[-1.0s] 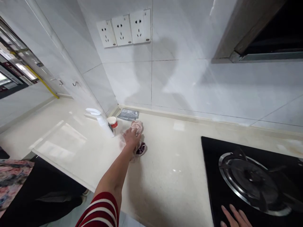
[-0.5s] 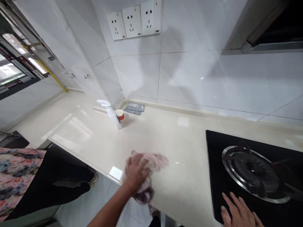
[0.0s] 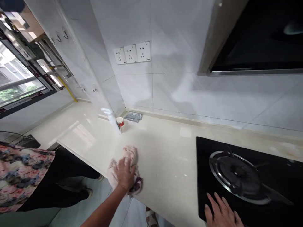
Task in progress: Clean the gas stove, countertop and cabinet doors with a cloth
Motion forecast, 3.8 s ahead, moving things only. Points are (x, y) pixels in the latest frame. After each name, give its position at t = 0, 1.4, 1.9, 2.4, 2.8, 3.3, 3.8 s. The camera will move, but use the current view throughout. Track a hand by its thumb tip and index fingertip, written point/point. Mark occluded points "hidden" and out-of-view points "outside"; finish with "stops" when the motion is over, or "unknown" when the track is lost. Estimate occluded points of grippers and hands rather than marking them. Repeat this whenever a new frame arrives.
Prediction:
pink cloth: (126, 170) hidden hidden (172, 173) (184, 160) (191, 156) outside
white spray bottle: (113, 120) (113, 124) (117, 124) (135, 114) (138, 113) stops
left hand: (133, 166)/(130, 160) (120, 130)/(112, 130) (122, 131)/(119, 130) (140, 124)/(135, 121) (157, 172)/(159, 166) (169, 179)/(171, 171) (190, 189)/(194, 182)

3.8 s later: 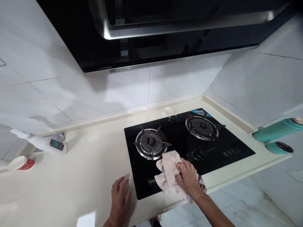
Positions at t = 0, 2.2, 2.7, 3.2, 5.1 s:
pink cloth: (176, 175) (144, 125) (158, 127) (177, 133) (213, 150)
left hand: (127, 191)/(128, 181) (113, 177)/(112, 171) (113, 176)/(112, 170) (113, 175)/(112, 170) (113, 172)/(111, 168)
right hand: (177, 175)/(173, 167) (146, 127)/(144, 121) (157, 127)/(159, 124) (178, 137)/(176, 129) (209, 147)/(212, 142)

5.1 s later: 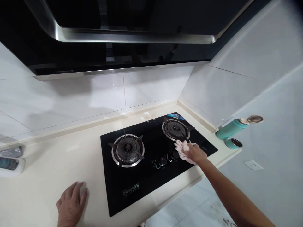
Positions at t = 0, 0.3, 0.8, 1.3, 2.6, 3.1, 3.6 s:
pink cloth: (186, 151) (177, 171) (155, 185) (169, 179) (138, 192) (139, 186) (143, 187)
right hand: (182, 149)/(185, 144) (175, 177)/(175, 164) (154, 199)/(154, 179) (164, 180)/(166, 168) (133, 191)/(132, 176) (152, 188)/(149, 176) (137, 188)/(137, 172)

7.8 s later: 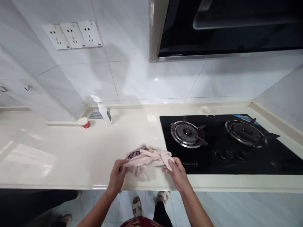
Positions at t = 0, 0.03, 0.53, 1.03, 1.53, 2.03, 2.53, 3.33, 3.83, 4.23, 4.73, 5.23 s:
pink cloth: (147, 160) (148, 158) (153, 161) (154, 162) (148, 166) (145, 164) (125, 163) (197, 161) (148, 166) (167, 179) (201, 177) (125, 178)
left hand: (127, 169)/(130, 165) (126, 165)/(129, 162) (134, 181)/(134, 172) (137, 164)/(140, 163) (124, 170)/(128, 170) (132, 177)/(134, 168) (114, 177)/(112, 170) (114, 167)/(115, 163) (115, 166)/(116, 163) (115, 166)/(116, 163) (116, 167)/(116, 163) (109, 175)/(108, 169)
right hand: (169, 160)/(169, 162) (172, 159)/(171, 160) (177, 181)/(184, 173) (191, 165)/(186, 165) (173, 181)/(173, 173) (160, 173)/(162, 162) (117, 173)/(120, 158) (203, 156)/(210, 151) (143, 167)/(145, 160) (170, 182)/(169, 175) (199, 175)/(206, 174) (126, 173)/(126, 167)

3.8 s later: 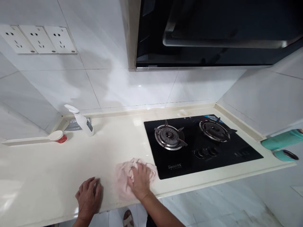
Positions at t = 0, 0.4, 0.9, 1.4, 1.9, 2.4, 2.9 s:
pink cloth: (134, 176) (154, 187) (184, 178) (109, 196) (116, 182) (98, 202) (72, 171)
left hand: (97, 184)/(98, 180) (97, 184)/(98, 180) (98, 185)/(98, 180) (88, 198)/(87, 189) (123, 180)/(113, 170) (100, 206)/(92, 197) (81, 164)/(65, 164)
right hand: (129, 178)/(131, 170) (157, 189)/(156, 182) (182, 176)/(188, 173) (110, 190)/(111, 182) (146, 173)/(147, 164) (150, 179)/(149, 167) (149, 176)/(148, 168)

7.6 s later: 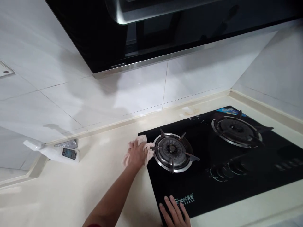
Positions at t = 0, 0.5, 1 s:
pink cloth: (139, 152) (139, 164) (168, 197)
left hand: (146, 148)/(145, 143) (146, 163)/(146, 154) (180, 221)/(181, 200)
right hand: (164, 221)/(160, 205) (164, 221)/(160, 205) (178, 221)/(176, 208)

